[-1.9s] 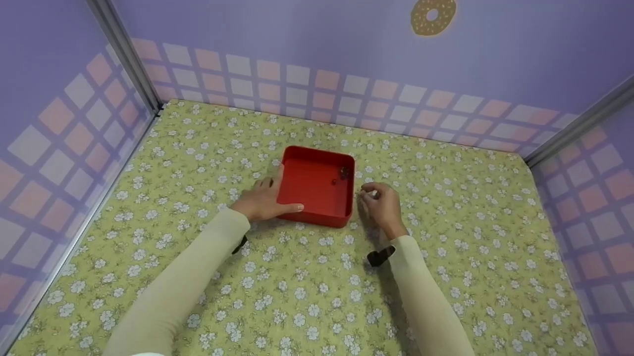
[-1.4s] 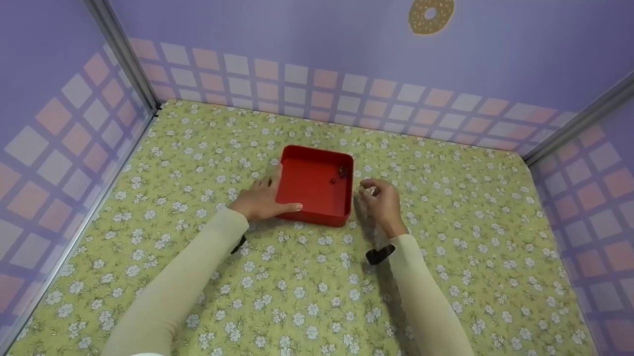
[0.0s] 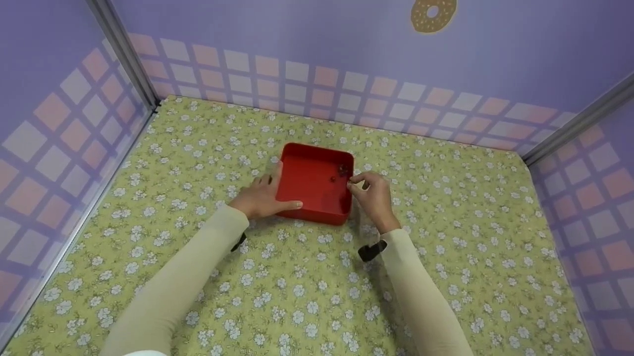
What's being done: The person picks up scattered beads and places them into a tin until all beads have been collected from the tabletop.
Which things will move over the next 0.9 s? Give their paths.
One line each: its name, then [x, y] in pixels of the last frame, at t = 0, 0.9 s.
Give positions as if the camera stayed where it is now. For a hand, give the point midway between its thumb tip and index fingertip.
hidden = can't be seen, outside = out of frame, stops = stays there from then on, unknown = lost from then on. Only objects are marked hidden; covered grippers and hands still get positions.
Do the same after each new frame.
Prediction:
small orange bead: [349, 182] [326, 175]

